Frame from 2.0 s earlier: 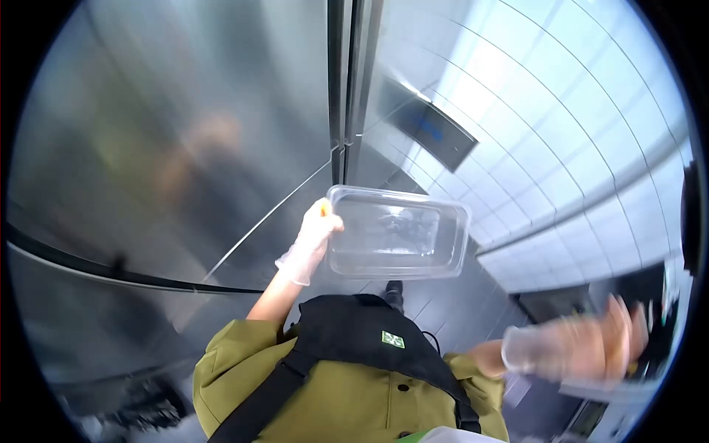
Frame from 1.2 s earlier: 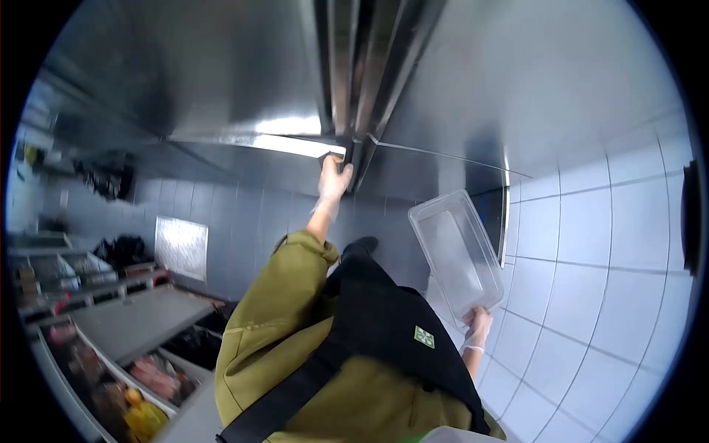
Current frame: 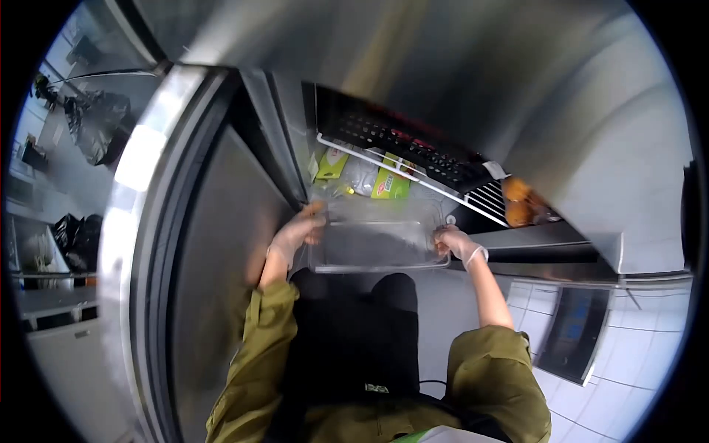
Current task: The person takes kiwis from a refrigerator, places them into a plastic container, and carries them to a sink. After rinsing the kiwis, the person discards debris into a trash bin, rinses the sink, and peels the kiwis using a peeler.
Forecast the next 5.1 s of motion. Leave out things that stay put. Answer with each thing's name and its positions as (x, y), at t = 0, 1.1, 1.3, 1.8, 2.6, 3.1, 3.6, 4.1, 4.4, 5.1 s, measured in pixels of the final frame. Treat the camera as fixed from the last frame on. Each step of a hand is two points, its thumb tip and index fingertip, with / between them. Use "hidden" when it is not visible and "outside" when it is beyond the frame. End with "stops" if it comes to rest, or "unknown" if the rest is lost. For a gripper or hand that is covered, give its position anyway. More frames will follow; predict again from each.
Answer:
large clear plastic container: (379, 235) (360, 246) (361, 249) (357, 248) (361, 243) stops
brown cardboard box flap: (392, 177) (417, 183) (413, 182) (410, 199) stops
clear plastic box liner: (361, 177) (361, 177) (361, 177) (396, 153) (403, 177) stops
brown kiwi: hidden (386, 171) (386, 171) (386, 171) (392, 158) (337, 243) stops
brown kiwi: hidden (393, 190) (393, 190) (393, 190) (393, 190) (393, 190) (391, 186) (374, 183) (373, 183) (365, 244)
left hand: (322, 220)/(322, 211) (321, 231)/(323, 223) (322, 234)/(325, 226) (317, 236)/(319, 228) (320, 230)/(323, 219) (327, 232)/(328, 226) stops
right hand: (434, 239)/(434, 244) (417, 197)/(436, 182) (416, 194)/(424, 192) (396, 158)/(400, 152) (385, 166)/(399, 149) (338, 258)/(337, 235) (382, 196)/(397, 181) (376, 187)/(387, 171) (367, 192)/(374, 176) (366, 204)/(366, 199)

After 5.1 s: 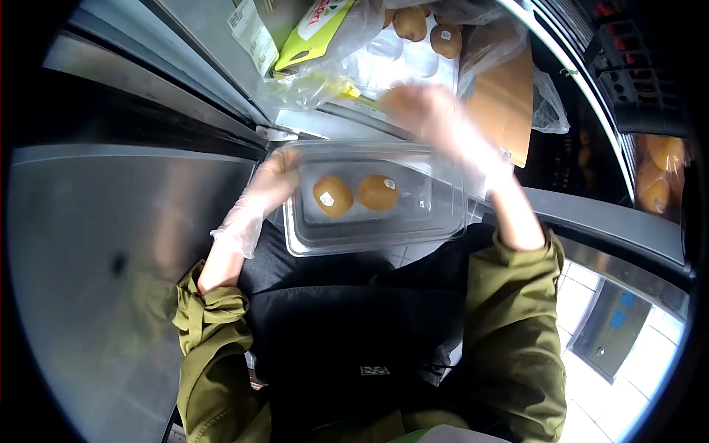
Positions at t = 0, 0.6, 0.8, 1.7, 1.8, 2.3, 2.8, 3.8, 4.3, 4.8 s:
clear plastic box liner: (493, 47) (493, 47) (493, 47) (493, 47) (493, 47) (493, 47) (493, 47) (493, 47) (498, 73) (496, 77)
brown kiwi: (332, 196) (330, 196) (332, 195) (330, 194) (329, 194) (331, 193) (334, 196) (333, 181) (333, 184) (335, 177)
brown kiwi: (410, 23) (428, 52) (421, 198) (418, 206) (417, 205) (422, 199) (422, 209) stops
brown kiwi: (445, 41) (445, 41) (445, 41) (454, 35) (449, 59) (355, 225) (376, 215) (380, 215) stops
brown kiwi: (387, 18) hidden hidden hidden hidden hidden (393, 16) (320, 223) (319, 220) (320, 211)
right hand: (385, 113)/(384, 104) (430, 76)/(427, 38) (423, 214)/(415, 185) (439, 43)/(463, 20) (443, 78)/(455, 39) (348, 222)/(373, 217) (377, 18)/(386, 12) (313, 236)/(323, 203) (481, 98)/(469, 97) (459, 193)/(465, 201)

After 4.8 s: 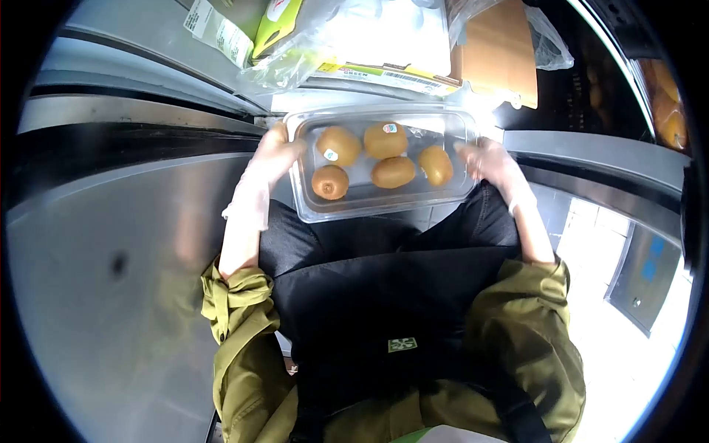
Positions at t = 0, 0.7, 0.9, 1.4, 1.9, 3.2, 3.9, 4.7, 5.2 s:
large clear plastic container: (383, 162) (392, 140) (392, 140) (391, 138) (391, 136) hidden hidden hidden hidden
brown kiwi: (338, 146) (348, 122) (350, 117) (349, 112) (345, 122) hidden hidden hidden hidden
brown kiwi: (385, 141) (395, 124) (395, 123) (394, 122) (393, 122) hidden hidden hidden hidden
brown kiwi: (392, 173) (398, 157) (396, 156) (395, 156) (393, 156) hidden hidden hidden hidden
brown kiwi: (329, 182) (329, 151) (329, 150) (322, 153) (378, 8) hidden hidden hidden hidden
left hand: (300, 143)/(304, 131) (314, 151)/(308, 128) (314, 153)/(310, 128) (307, 152)/(314, 137) (306, 159)/(309, 124) unknown
right hand: (467, 141)/(476, 149) (470, 137)/(469, 152) (471, 137)/(476, 145) (331, 157)/(313, 139) (383, 16)/outside unknown

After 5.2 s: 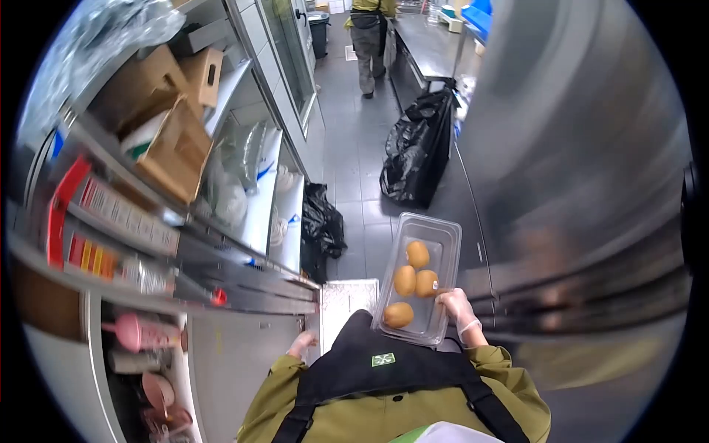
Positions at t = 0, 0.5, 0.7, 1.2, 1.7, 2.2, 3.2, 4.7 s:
large clear plastic container: (418, 279) (402, 121) (403, 87) (375, 43) (371, 20) (379, 11) (407, 18) (422, 12)
brown kiwi: (418, 255) (411, 109) (416, 79) (386, 37) (375, 17) (383, 9) (415, 17) (428, 12)
brown kiwi: (427, 284) (406, 125) (407, 92) (378, 44) (373, 21) (380, 12) (406, 18) (421, 12)
brown kiwi: (398, 315) (380, 138) (383, 101) (361, 50) (360, 25) (368, 13) (398, 17) hidden
brown kiwi: (404, 280) (393, 120) (395, 89) (370, 43) (367, 21) (376, 11) (407, 18) (421, 11)
left hand: (313, 330)/(317, 335) (332, 148)/(335, 155) (347, 81)/(349, 86) (340, 39)/(339, 44) (353, 8)/(353, 11) (344, 16)/(342, 20) outside/(409, 0) (417, 1)/(420, 1)
right hand: (441, 300)/(438, 301) (413, 133)/(414, 135) (411, 98)/(410, 101) (382, 47)/(380, 48) (375, 21)/(375, 24) (380, 12)/(379, 14) (400, 15)/(402, 20) (417, 12)/(417, 13)

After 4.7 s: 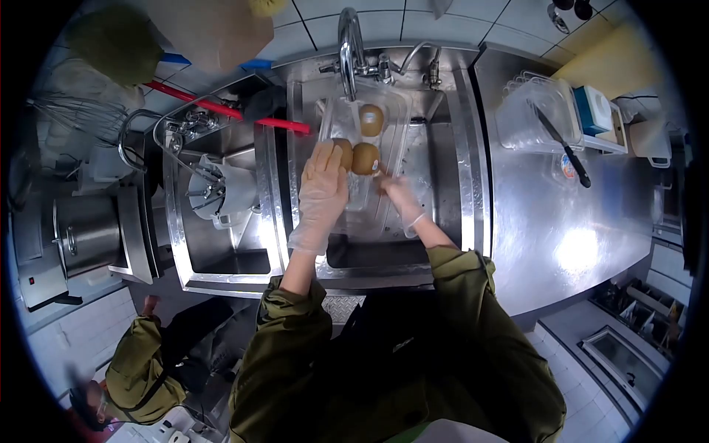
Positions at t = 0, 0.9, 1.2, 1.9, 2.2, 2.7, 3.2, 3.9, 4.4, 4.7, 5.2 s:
large clear plastic container: (363, 150) (360, 168) (356, 165) (358, 182) (360, 180) (368, 170) (379, 160) (379, 150) (386, 153) (384, 156) (391, 169)
brown kiwi: (370, 120) (376, 129) (372, 122) (354, 150) (357, 154) (365, 137) (373, 119) (384, 104) (390, 112) (387, 112) (399, 125)
brown kiwi: (364, 158) (373, 153) (377, 146) (373, 171) (375, 170) (380, 154) (386, 138) (401, 126) (406, 133) (405, 132) (415, 147)
brown kiwi: hidden (346, 206) (352, 204) (363, 224) (364, 224) (356, 211) (361, 192) (368, 186) (374, 190) (389, 193) (380, 196)
brown kiwi: (342, 154) (350, 165) (357, 168) (360, 197) (361, 195) (368, 174) (375, 155) (374, 143) (379, 149) (380, 153) (386, 163)
left hand: (342, 171)/(338, 148) (363, 172)/(359, 143) (354, 147)/(355, 139) (366, 144)/(359, 143) (363, 140)/(363, 137) (378, 152)/(375, 128) (372, 155)/(370, 149) (377, 195)/(370, 175) (383, 192)/(375, 180) (396, 199)/(387, 176) (376, 122)/(380, 125)
right hand: (381, 183)/(375, 180) (387, 181)/(387, 184) (389, 173)/(389, 176) (390, 187)/(389, 184) (388, 185)/(391, 186) (389, 176)/(391, 180) (397, 168)/(396, 174) (404, 168)/(406, 171) (411, 170)/(407, 176) (413, 173)/(409, 176) (420, 189)/(418, 189)

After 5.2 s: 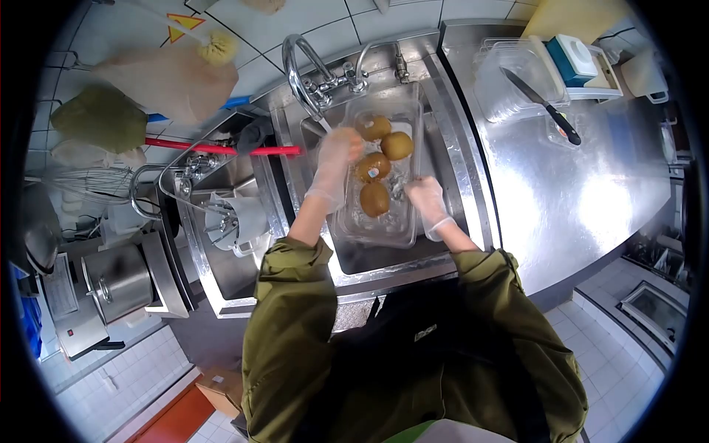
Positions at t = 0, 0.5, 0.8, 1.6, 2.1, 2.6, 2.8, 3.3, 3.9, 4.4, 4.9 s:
large clear plastic container: (379, 172) (418, 201) (441, 208) (432, 217) (420, 192) (459, 211) (509, 233) (550, 212) stops
brown kiwi: (376, 127) (412, 153) hidden hidden hidden hidden (487, 174) (531, 162) (538, 167) stops
brown kiwi: (397, 145) (434, 177) (450, 179) hidden hidden (472, 166) (509, 197) (548, 184) stops
brown kiwi: (374, 199) (410, 230) (441, 233) (457, 231) (461, 204) (459, 238) (481, 252) (531, 235) stops
brown kiwi: (372, 167) (407, 197) (428, 206) hidden hidden hidden (488, 220) (536, 207) stops
small clear plastic container: (517, 81) (517, 81) (517, 81) (517, 81) (517, 81) (517, 81) (517, 81) (510, 70) (493, 44) (439, 99) (602, 234)
black-handled knife: (542, 105) (542, 105) (542, 105) (542, 105) (542, 105) (542, 105) (542, 105) (533, 95) (520, 164) (579, 245) (618, 297)
left hand: (351, 132)/(357, 133) (376, 46)/(379, 50) (442, 165)/(436, 145) (455, 179)/(419, 161) (450, 173)/(412, 157) (475, 183)/(462, 157) (522, 135)/(506, 131) (509, 69)/(494, 65) (478, 76)/(474, 49) (411, 108)/(398, 90) (604, 251)/(600, 233)
right hand: (410, 185)/(409, 185) (447, 226)/(444, 226) (467, 209)/(470, 219) (430, 191)/(430, 180) (428, 179)/(423, 160) (500, 214)/(502, 217) (528, 251)/(523, 245) (574, 217)/(579, 207) (544, 221)/(538, 219) (572, 286)/(571, 273) (605, 326)/(606, 321)

